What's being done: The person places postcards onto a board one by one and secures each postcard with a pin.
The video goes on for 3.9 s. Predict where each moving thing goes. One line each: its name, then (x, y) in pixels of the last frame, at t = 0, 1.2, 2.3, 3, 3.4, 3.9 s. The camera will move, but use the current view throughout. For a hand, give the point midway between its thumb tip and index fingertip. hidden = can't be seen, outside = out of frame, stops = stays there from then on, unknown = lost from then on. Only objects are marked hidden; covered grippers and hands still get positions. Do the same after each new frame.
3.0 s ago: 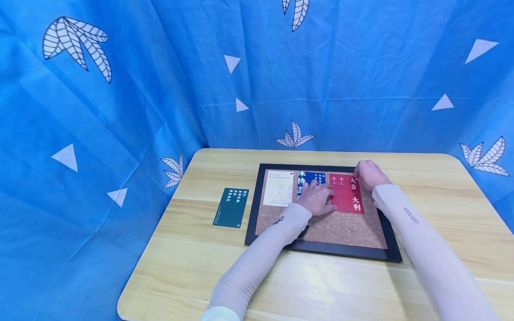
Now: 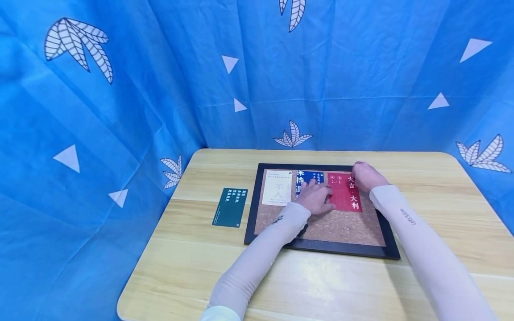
left hand: (332, 202) (333, 202) (331, 201) (297, 184) (264, 180) (229, 185)
right hand: (353, 181) (380, 189) (379, 204) stops

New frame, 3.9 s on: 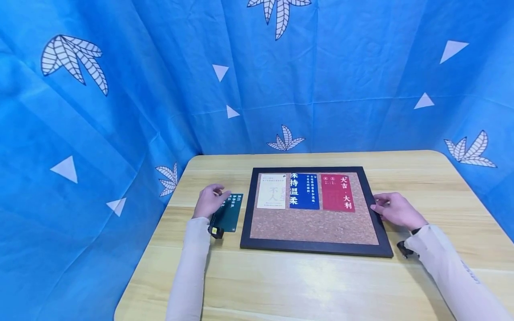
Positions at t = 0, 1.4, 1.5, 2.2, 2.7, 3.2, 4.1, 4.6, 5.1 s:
green postcard: (227, 212) (218, 215) (218, 212) (218, 220) (215, 216) (212, 216) (212, 201) (224, 194) (241, 192)
left hand: (223, 190) (216, 200) (217, 199) (213, 211) (206, 201) (198, 203) (195, 194) (207, 191) (222, 191)

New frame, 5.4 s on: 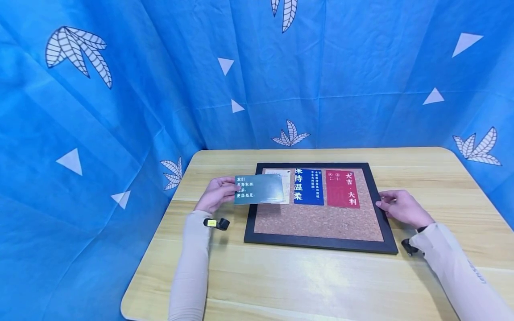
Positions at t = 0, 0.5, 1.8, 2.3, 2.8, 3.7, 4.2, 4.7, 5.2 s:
green postcard: (259, 189) (277, 195) (307, 217) (312, 220) stops
left hand: (235, 186) (253, 190) (285, 211) (288, 214) stops

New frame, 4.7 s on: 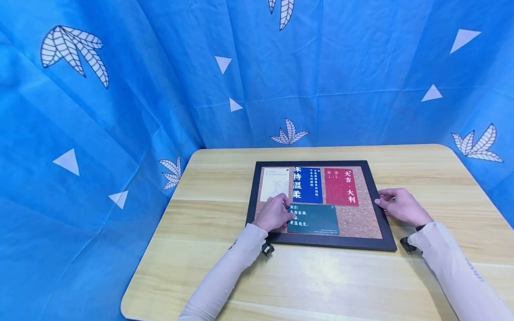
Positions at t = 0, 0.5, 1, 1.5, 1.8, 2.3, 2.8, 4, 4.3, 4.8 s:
left hand: (290, 213) (289, 213) (292, 214) (292, 220) stops
right hand: (375, 198) (375, 198) (376, 198) (376, 198) (375, 198) (376, 198) (387, 196) (400, 240) (400, 248) (403, 249)

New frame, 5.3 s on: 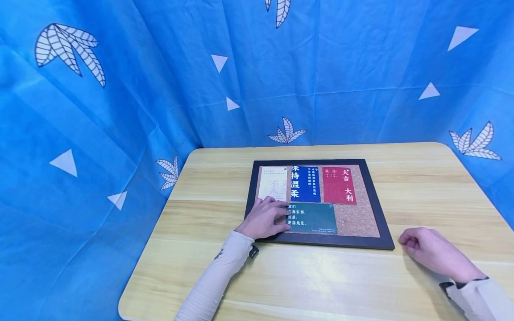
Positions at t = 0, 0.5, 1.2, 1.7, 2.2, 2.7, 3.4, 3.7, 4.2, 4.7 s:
small metal pin: (401, 243) (397, 238) (389, 228) (381, 218) (374, 210) (364, 203) (347, 197) (341, 198) (331, 202) (329, 204)
right hand: (401, 245) (399, 238) (389, 231) (380, 221) (375, 211) (362, 205) (345, 199) (339, 198) (331, 203) (327, 205)

